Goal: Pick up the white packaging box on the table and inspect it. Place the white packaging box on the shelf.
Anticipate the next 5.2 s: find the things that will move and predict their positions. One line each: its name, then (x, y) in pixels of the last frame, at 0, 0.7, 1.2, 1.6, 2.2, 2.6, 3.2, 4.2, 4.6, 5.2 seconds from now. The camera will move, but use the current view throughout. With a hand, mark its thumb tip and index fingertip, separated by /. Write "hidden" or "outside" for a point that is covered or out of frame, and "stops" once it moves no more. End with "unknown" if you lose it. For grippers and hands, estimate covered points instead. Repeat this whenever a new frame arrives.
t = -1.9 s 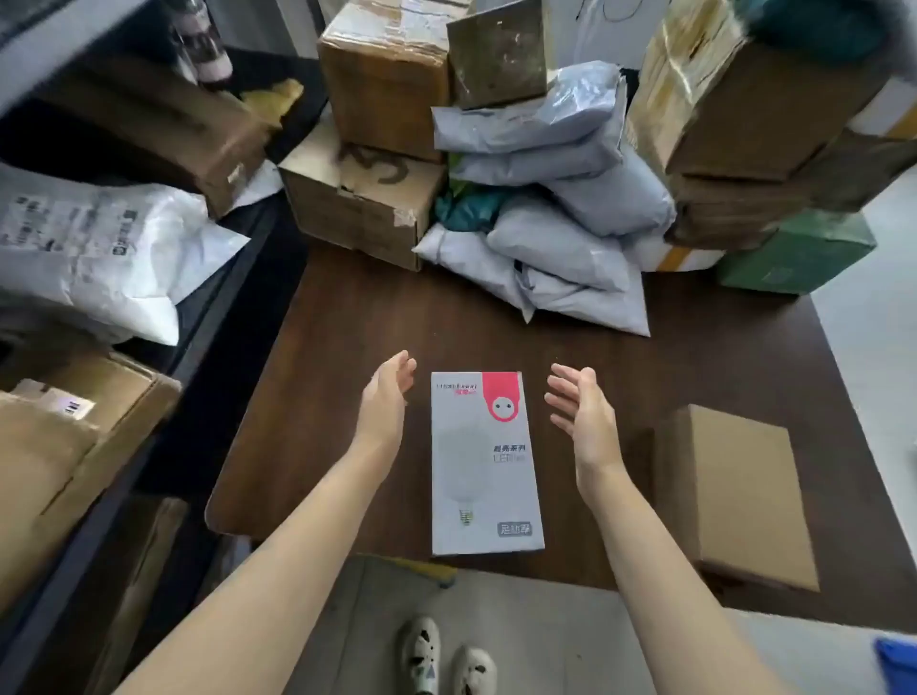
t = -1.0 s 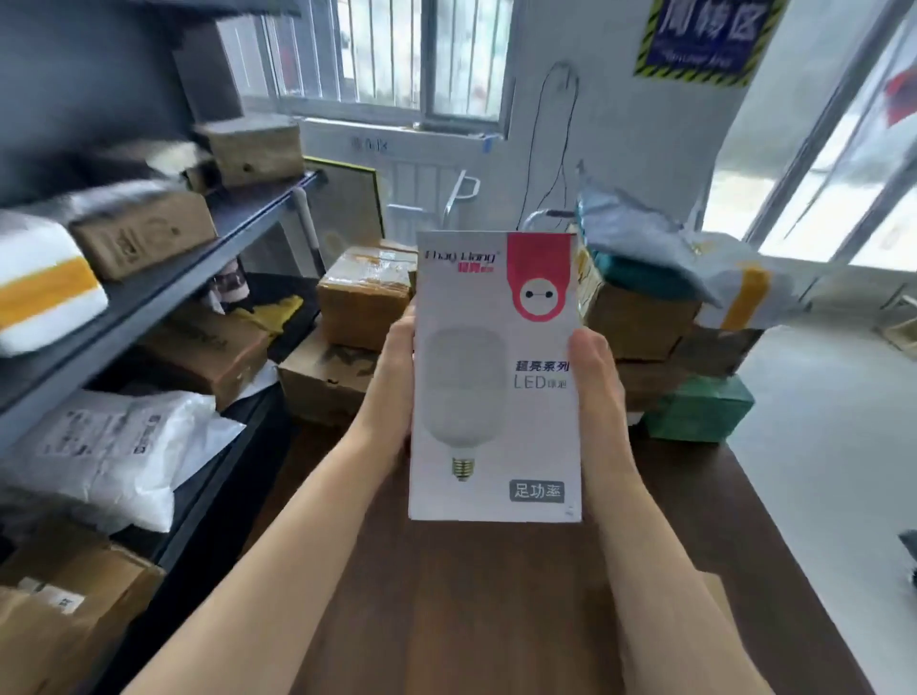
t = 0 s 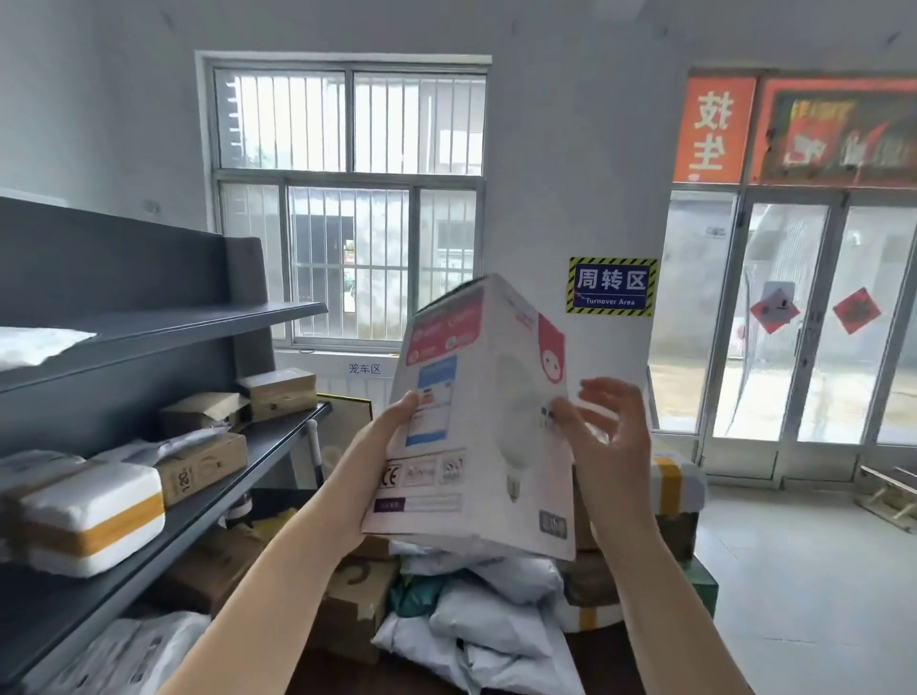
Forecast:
white LED bulb box: (480, 420) (486, 400) (434, 372) (332, 443) hidden hidden hidden hidden hidden hidden
left hand: (422, 399)/(445, 418) (465, 361)/(461, 364) (413, 351)/(393, 296) (212, 406)/(206, 299) unknown
right hand: (552, 390)/(571, 382) (573, 379)/(509, 381) (487, 359)/(487, 307) (414, 399)/(393, 305) unknown

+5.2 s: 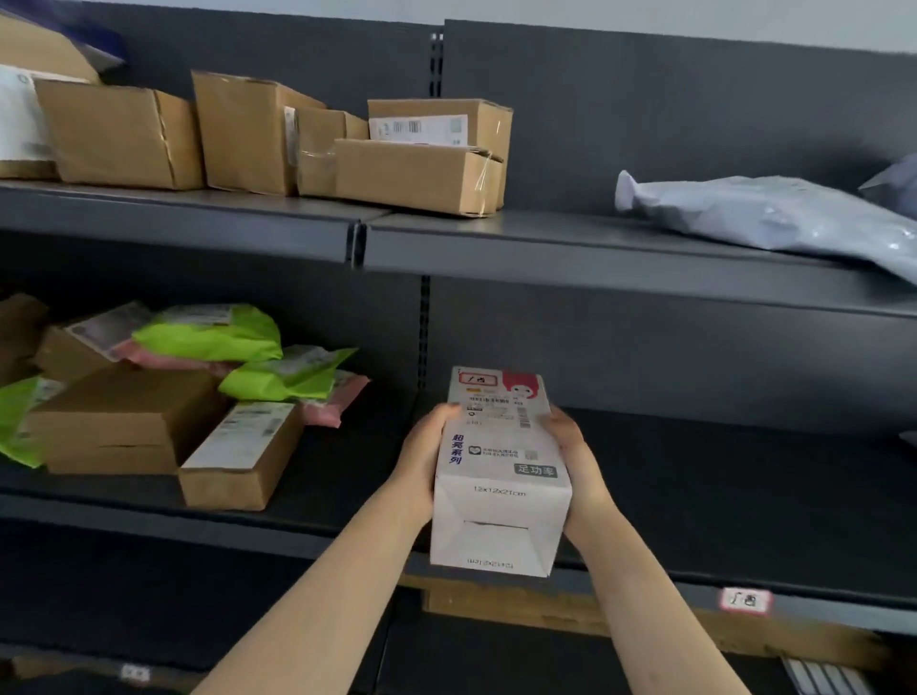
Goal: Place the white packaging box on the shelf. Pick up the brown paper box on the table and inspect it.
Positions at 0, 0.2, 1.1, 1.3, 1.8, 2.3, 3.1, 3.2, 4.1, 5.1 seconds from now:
white LED bulb box: (500, 466) (502, 458) (532, 530) (532, 530) hidden hidden hidden hidden hidden hidden
left hand: (465, 408)/(480, 413) (469, 402)/(481, 411) (496, 400)/(555, 397) (693, 609)/(745, 589) unknown
right hand: (531, 425)/(528, 409) (535, 411)/(532, 406) (776, 520)/(733, 467) outside unknown

